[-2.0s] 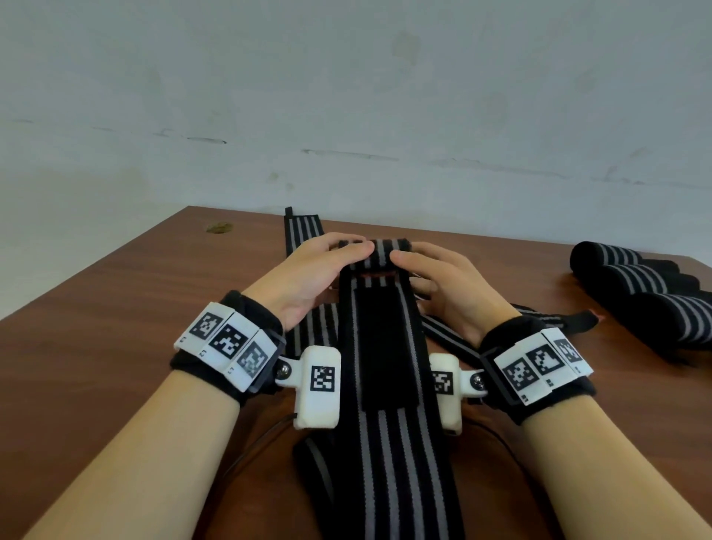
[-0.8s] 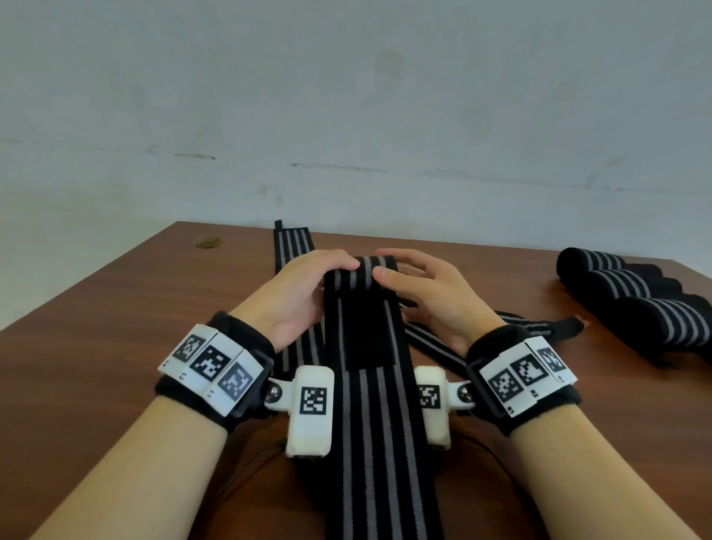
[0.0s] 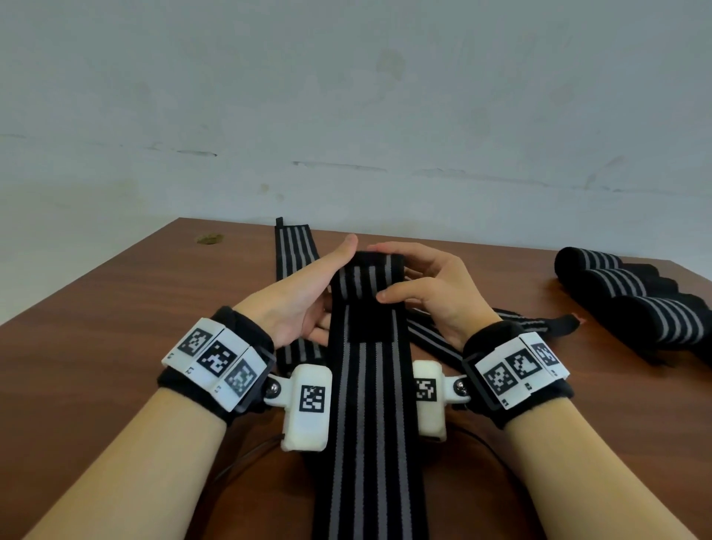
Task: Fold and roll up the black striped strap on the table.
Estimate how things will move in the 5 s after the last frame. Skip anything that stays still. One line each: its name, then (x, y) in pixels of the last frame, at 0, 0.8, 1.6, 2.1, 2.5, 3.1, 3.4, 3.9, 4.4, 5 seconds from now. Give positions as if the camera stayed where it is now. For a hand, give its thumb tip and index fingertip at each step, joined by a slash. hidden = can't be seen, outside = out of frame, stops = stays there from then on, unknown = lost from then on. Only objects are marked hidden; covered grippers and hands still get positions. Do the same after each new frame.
black strap with grey stripes: (369, 351) (376, 347) (365, 322) (325, 262) (324, 272) (365, 286) (361, 289) (361, 286) (371, 281) (375, 264)
left hand: (360, 239)/(386, 281) (370, 252)/(376, 265) (359, 234)/(359, 235) (292, 213)/(266, 199) (302, 216)/(281, 196) (371, 258)/(383, 261) (359, 237)/(371, 254) (360, 253)/(361, 236) (370, 253)/(375, 262) (365, 239)/(376, 259)
right hand: (381, 301)/(375, 253) (386, 258)/(378, 250) (373, 260)/(364, 233) (361, 299)/(343, 289) (364, 274)/(345, 295) (382, 280)/(381, 233) (380, 287)/(377, 234) (383, 249)/(364, 264) (389, 247)/(381, 245) (391, 252)/(400, 220)

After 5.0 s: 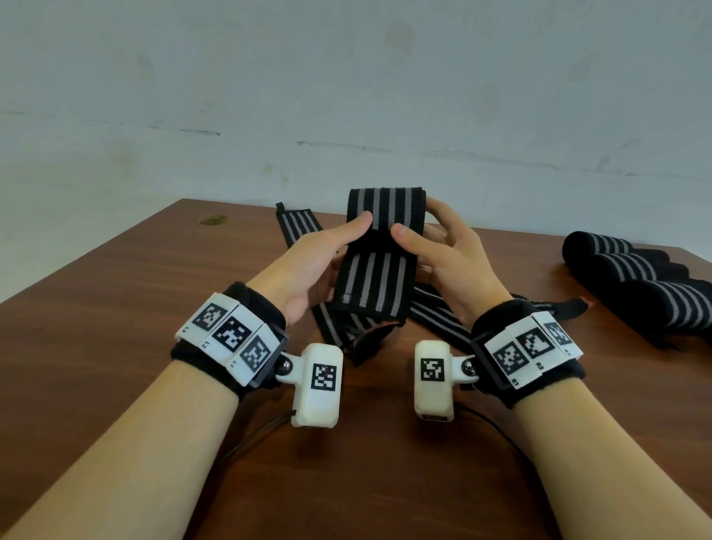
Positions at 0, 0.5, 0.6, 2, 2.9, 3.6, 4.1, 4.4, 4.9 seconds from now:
black strap with grey stripes: (382, 243) (375, 249) (372, 248) (384, 232) (670, 272) outside outside stops
black strap with grey stripes: (434, 312) (434, 312) (434, 312) (434, 312) (434, 312) (434, 312) (434, 312) (434, 312) (429, 284)
left hand: (372, 216)/(382, 237) (349, 196)/(388, 249) (362, 209)/(383, 245) (380, 226)/(376, 229) (599, 257)/(561, 256) outside/(680, 333) (585, 271)/(558, 269) (391, 269)/(390, 264) (345, 353)/(404, 348)
right hand: (398, 230)/(407, 198) (395, 269)/(389, 218) (393, 272)/(385, 220) (393, 239)/(397, 219) (624, 258)/(597, 261) outside (654, 296)/(637, 279) (546, 304)/(573, 303) (523, 219)/(531, 210)

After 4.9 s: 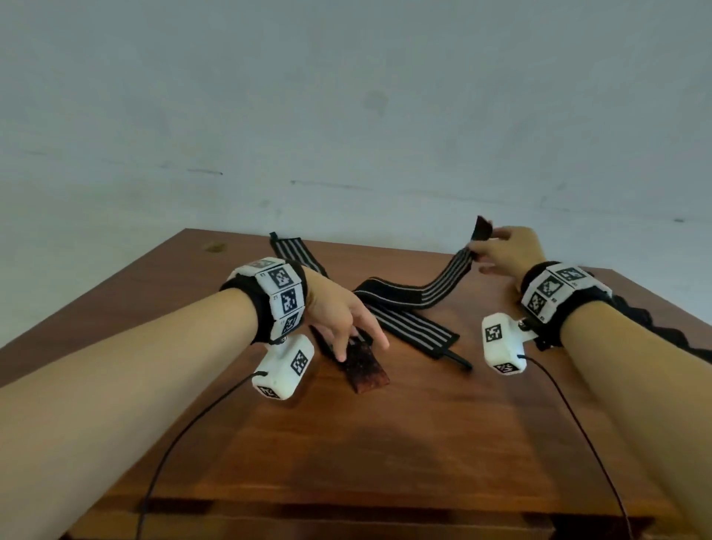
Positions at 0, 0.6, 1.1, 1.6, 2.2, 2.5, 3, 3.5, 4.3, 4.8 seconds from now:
black strap with grey stripes: (398, 298) (404, 305) (393, 270) (408, 256) (406, 262) (399, 261) (378, 274) (378, 274) (383, 277) (416, 263)
black strap with grey stripes: (317, 278) (322, 327) (348, 251) (367, 249) (365, 264) (357, 266) (341, 293) (339, 297) (337, 304) (368, 338)
left hand: (335, 352)/(381, 349) (357, 329)/(364, 315) (369, 189)/(353, 188) (367, 156)/(353, 161) (375, 164)/(384, 185) (354, 164)/(377, 168) (354, 160)/(389, 185) (380, 192)/(389, 190) (398, 229)/(404, 220) (408, 157)/(404, 178)
right hand: (470, 249)/(477, 241) (429, 243)/(420, 241) (413, 221)/(410, 199) (428, 190)/(417, 177) (399, 199)/(398, 183) (396, 191)/(402, 179) (381, 204)/(389, 194) (404, 194)/(425, 174) (418, 151)/(416, 154) (413, 178)/(406, 180)

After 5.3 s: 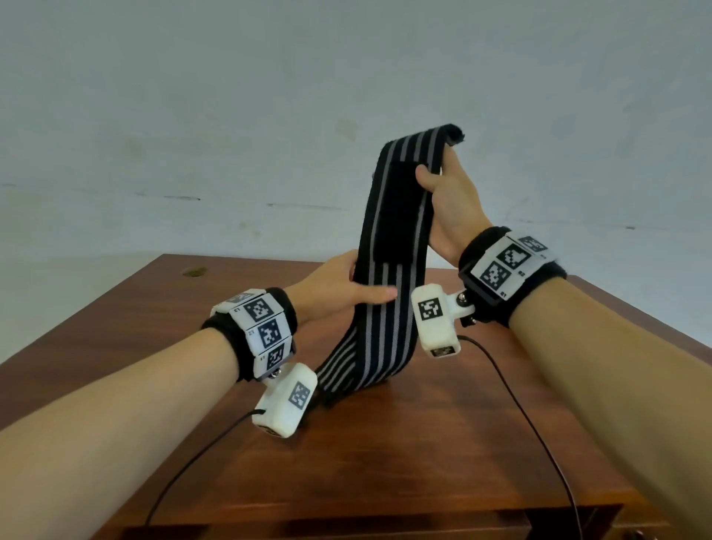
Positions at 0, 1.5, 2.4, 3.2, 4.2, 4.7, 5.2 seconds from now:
black strap with grey stripes: (392, 262) (369, 298) (357, 360) (350, 370) (350, 374) (352, 383) (351, 383)
black strap with grey stripes: (347, 359) (365, 304) (353, 365) hidden hidden hidden hidden
left hand: (388, 287)/(385, 262) (364, 302)/(379, 288) (364, 263)/(366, 256) (340, 280)/(348, 280) (338, 269)/(348, 304) (330, 262)/(343, 295) (343, 289)/(347, 297)
right hand: (418, 174)/(417, 146) (381, 227)/(408, 191) (371, 263)/(377, 268) (354, 290)/(344, 278) (355, 306)/(345, 288) (356, 309)/(345, 291) (356, 310)/(342, 293)

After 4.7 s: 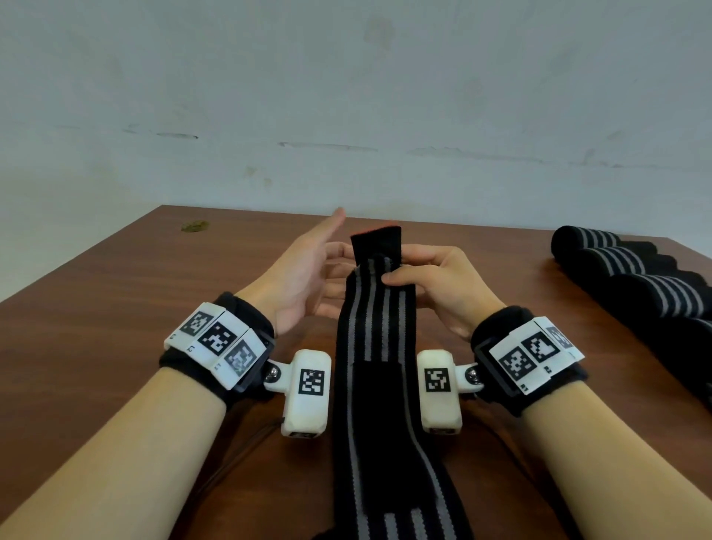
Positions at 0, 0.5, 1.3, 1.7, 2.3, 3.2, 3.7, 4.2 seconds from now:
left hand: (353, 214)/(371, 260) (371, 252)/(376, 263) (372, 241)/(376, 257) (368, 246)/(374, 250) (376, 242)/(381, 265) (376, 271)/(374, 258) (380, 252)/(383, 272) (366, 253)/(381, 272)
right hand: (389, 280)/(373, 255) (388, 281)/(370, 257) (387, 257)/(377, 245) (386, 249)/(375, 243) (388, 260)/(385, 238) (379, 279)/(374, 249) (383, 295)/(380, 251) (381, 296)/(372, 253)

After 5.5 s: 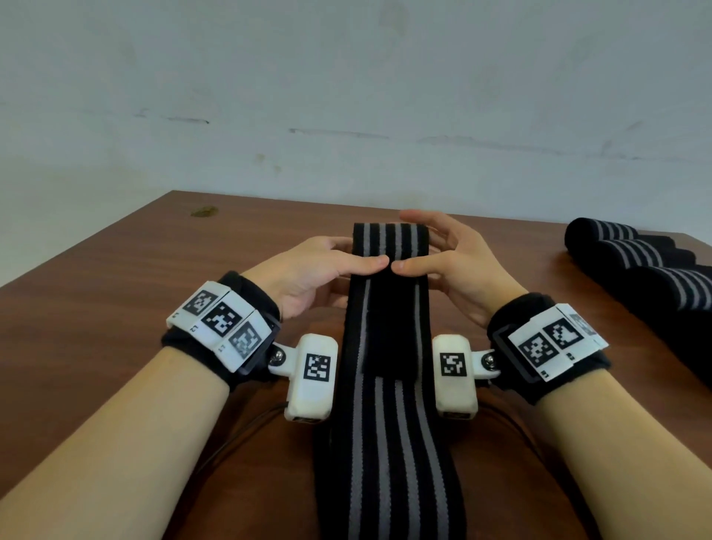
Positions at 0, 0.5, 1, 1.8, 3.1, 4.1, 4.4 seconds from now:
black strap with grey stripes: (389, 345) (390, 342) (378, 333) (383, 320) (382, 293) (384, 276) (382, 274)
left hand: (388, 263)/(389, 254) (381, 238)/(395, 260) (378, 239)/(385, 247) (384, 232)/(388, 261) (382, 230)/(388, 242) (377, 215)/(387, 245) (366, 204)/(382, 250)
right hand: (396, 270)/(398, 217) (398, 278)/(396, 228) (387, 252)/(382, 229) (390, 275)/(386, 230) (399, 244)/(384, 244) (393, 265)/(394, 228) (390, 277)/(387, 222)

